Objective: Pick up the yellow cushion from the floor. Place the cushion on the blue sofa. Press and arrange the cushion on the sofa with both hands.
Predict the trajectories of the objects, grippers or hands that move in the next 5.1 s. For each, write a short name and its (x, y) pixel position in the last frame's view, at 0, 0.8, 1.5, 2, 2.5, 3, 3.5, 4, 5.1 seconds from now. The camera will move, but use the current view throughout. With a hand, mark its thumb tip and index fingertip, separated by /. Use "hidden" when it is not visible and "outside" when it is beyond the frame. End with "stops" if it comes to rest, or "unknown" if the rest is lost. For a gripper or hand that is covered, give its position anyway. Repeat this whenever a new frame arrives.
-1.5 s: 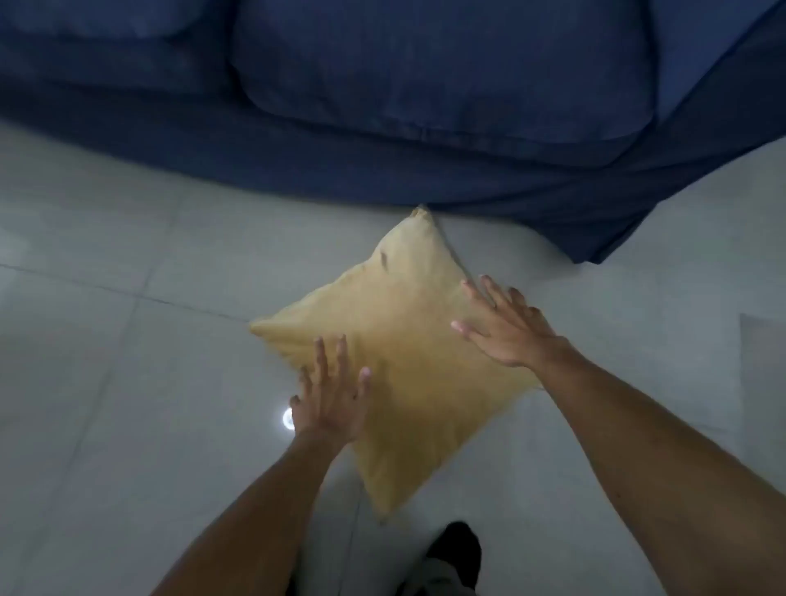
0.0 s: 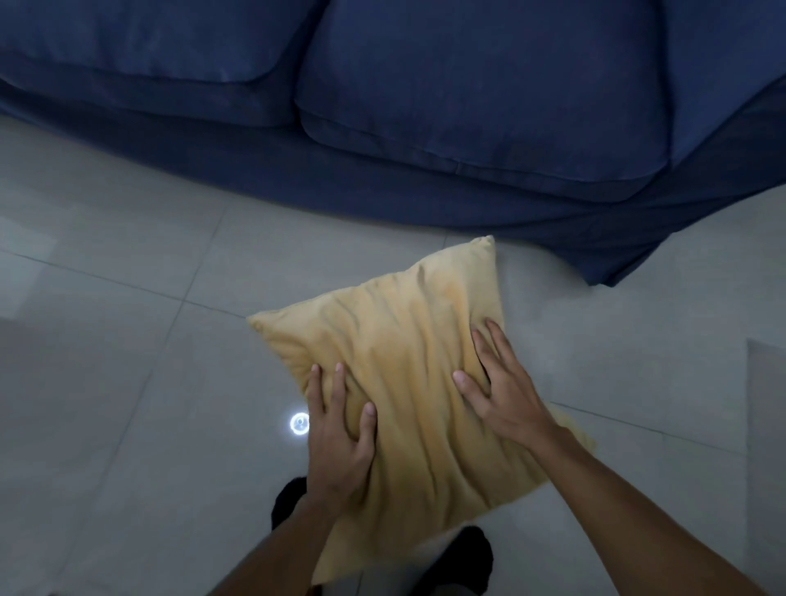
yellow cushion: (411, 399) (377, 312) outside outside outside outside outside outside outside
left hand: (369, 405)/(340, 363) (312, 302)/(281, 239) outside outside outside outside outside outside outside
right hand: (458, 371)/(473, 323) (447, 294)/(489, 236) outside outside outside outside outside outside outside

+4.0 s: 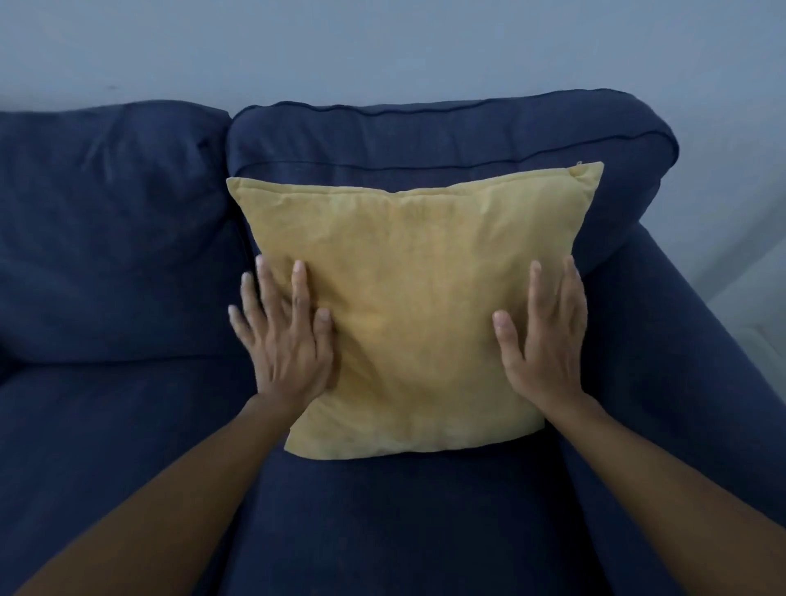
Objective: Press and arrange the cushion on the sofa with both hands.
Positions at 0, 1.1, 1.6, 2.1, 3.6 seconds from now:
left hand: (322, 306)/(297, 263) (400, 367)/(396, 311) (366, 376)/(345, 314) (376, 425)/(351, 349) (383, 275)/(373, 220)
right hand: (499, 310)/(537, 258) (435, 370)/(460, 303) (468, 386)/(510, 311) (470, 448)/(512, 355) (447, 286)/(474, 215)

